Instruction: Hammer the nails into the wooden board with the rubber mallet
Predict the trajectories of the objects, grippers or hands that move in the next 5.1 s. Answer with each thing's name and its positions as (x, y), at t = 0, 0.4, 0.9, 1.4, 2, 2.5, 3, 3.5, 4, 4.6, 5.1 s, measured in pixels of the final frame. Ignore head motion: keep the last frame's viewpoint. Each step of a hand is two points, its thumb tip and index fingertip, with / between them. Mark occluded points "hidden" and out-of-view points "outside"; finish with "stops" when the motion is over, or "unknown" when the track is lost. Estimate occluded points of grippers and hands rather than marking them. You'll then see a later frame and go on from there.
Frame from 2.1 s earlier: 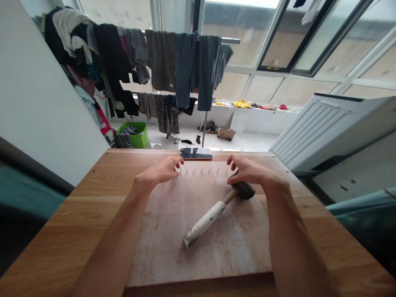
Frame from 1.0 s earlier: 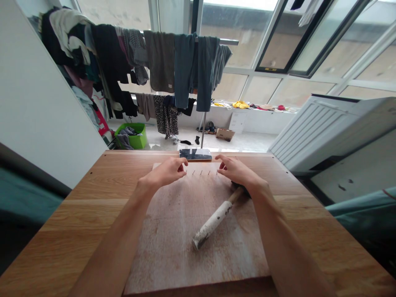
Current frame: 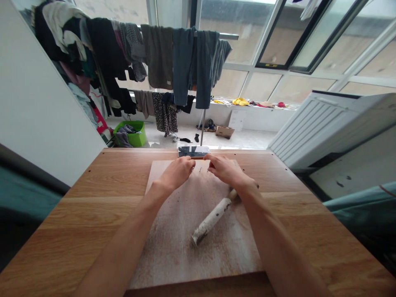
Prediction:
silver nail: (192, 170) hidden hidden hidden hidden hidden hidden hidden hidden (184, 197) (184, 197)
silver nail: (200, 170) (200, 170) (200, 170) hidden hidden hidden hidden hidden hidden (182, 190) (182, 190)
silver nail: (208, 170) hidden hidden hidden hidden hidden hidden hidden hidden (183, 194) (183, 194)
left hand: (191, 166)/(193, 171) (194, 166)/(195, 169) (191, 165)/(194, 168) (192, 169)/(194, 172) (190, 177)/(192, 181) (183, 178)/(186, 183) (188, 179)/(189, 183) (190, 180)/(191, 184) (193, 182)/(193, 183) (198, 172)/(197, 171) (170, 296)/(173, 279)
right hand: (209, 168)/(203, 161) (209, 166)/(205, 169) (201, 166)/(200, 170) (204, 165)/(200, 169) (198, 177)/(195, 180) (196, 179)/(193, 184) (195, 180)/(192, 185) (197, 185)/(192, 188) (193, 186)/(189, 188) (202, 171)/(196, 168) (253, 193)/(245, 183)

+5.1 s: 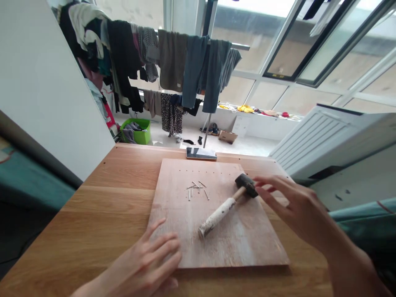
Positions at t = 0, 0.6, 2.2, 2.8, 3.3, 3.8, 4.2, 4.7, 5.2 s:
rubber mallet with white-wrapped handle: (233, 200) (233, 200) (233, 200) (233, 200) (229, 202) (189, 183) (145, 176) (150, 184) (152, 185)
left hand: (182, 275)/(184, 262) (139, 265)/(150, 257) (132, 276)/(132, 245) (192, 246)/(196, 226) (225, 226)/(222, 222) (185, 217)/(192, 209) (145, 187)/(140, 191) (145, 196)/(146, 186) (146, 197)/(147, 186)
right hand: (260, 192)/(253, 184) (240, 231)/(242, 212) (242, 238)/(238, 229) (254, 230)/(250, 218) (248, 228)/(245, 216) (249, 229)/(246, 215) (238, 227)/(235, 209) (194, 184)/(190, 182) (209, 160)/(201, 146)

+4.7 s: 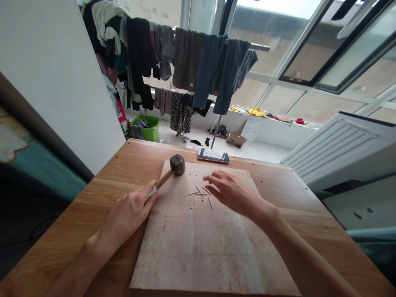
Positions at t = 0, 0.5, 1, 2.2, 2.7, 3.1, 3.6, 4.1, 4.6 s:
silver nail: (206, 191) (206, 191) (206, 191) (206, 191) (206, 191) (206, 191) (197, 186) (188, 181) (184, 172)
right hand: (208, 186)/(203, 184) (220, 163)/(212, 147) (219, 163)/(214, 145) (217, 163)/(219, 147) (216, 164)/(222, 145) (219, 157)/(224, 146) (198, 189)/(195, 188) (193, 183)/(187, 183) (187, 174)/(184, 173)

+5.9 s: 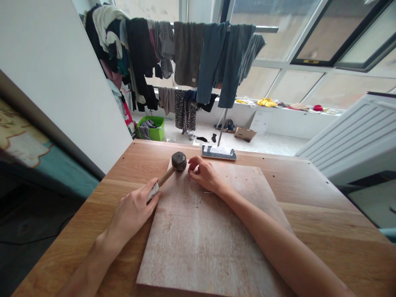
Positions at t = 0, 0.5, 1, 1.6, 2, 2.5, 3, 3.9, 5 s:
rubber mallet with white-wrapped handle: (163, 180) (163, 178) (168, 181) (161, 178) (160, 178) (160, 179) (160, 178) (178, 176) (161, 175)
silver nail: (206, 188) (206, 188) (206, 188) (206, 188) (201, 179) (196, 170) (196, 170) hidden (196, 171)
silver nail: (199, 192) (199, 192) (199, 192) (199, 192) hidden hidden hidden hidden (203, 169)
left hand: (157, 193)/(158, 181) (157, 190)/(159, 178) (162, 194)/(163, 181) (155, 190)/(156, 180) (154, 190)/(154, 180) (152, 192)/(154, 180) (152, 192)/(154, 180) (173, 189)/(172, 177) (156, 187)/(154, 177)
right hand: (191, 173)/(188, 166) (191, 173)/(189, 164) (192, 175)/(189, 161) (199, 179)/(198, 175) (199, 192)/(195, 191) (198, 170)/(195, 169) (198, 172)/(194, 167) (198, 175)/(192, 159) (207, 172)/(202, 168)

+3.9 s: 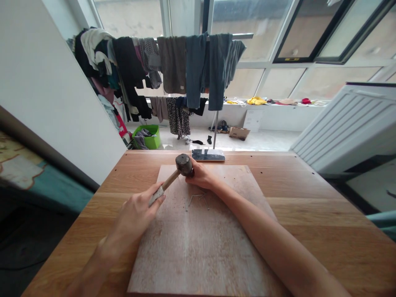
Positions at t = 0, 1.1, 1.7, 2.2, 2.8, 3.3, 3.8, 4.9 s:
rubber mallet with white-wrapped handle: (167, 183) (151, 183) (151, 184) (153, 183) (173, 183) (172, 183) (148, 183) (148, 182)
silver nail: (201, 196) (201, 196) (201, 196) (201, 196) (201, 196) (201, 196) hidden (200, 175)
left hand: (162, 196)/(161, 184) (147, 196)/(146, 186) (147, 196)/(146, 186) (147, 197)/(147, 186) (169, 195)/(168, 182) (167, 195)/(166, 183) (144, 195)/(142, 185) (144, 195)/(142, 184)
right hand: (187, 179)/(181, 165) (196, 176)/(191, 173) (195, 177)/(187, 176) (193, 178)/(190, 170) (194, 179)/(189, 169) (199, 177)/(191, 170) (205, 188)/(197, 195) (202, 177)/(198, 173)

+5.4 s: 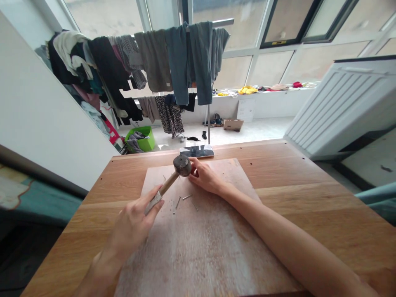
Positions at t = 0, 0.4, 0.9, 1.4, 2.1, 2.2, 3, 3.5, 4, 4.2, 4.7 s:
rubber mallet with white-wrapped handle: (166, 186) (161, 186) (140, 187) (140, 186) (175, 187) (177, 186) (169, 181) stops
silver nail: (186, 197) (186, 197) (191, 185) (195, 173) hidden hidden (196, 174) stops
silver nail: (196, 205) (196, 205) (196, 205) (196, 205) (196, 205) (196, 205) (196, 205) (201, 187) (205, 172) stops
left hand: (160, 200)/(161, 186) (156, 200)/(156, 185) (136, 200)/(134, 190) (136, 200)/(134, 190) (170, 200)/(169, 184) (173, 200)/(172, 185) (165, 196)/(164, 181) (163, 193)/(160, 180) (163, 194)/(160, 181) stops
right hand: (190, 176)/(184, 163) (189, 174)/(186, 166) (189, 197)/(187, 201) (198, 174)/(194, 172) (197, 178)/(191, 160) (197, 178)/(191, 159) (204, 181)/(200, 176) (192, 203)/(194, 210) (208, 169)/(204, 166) (208, 173)/(205, 173) (211, 177)/(208, 177)

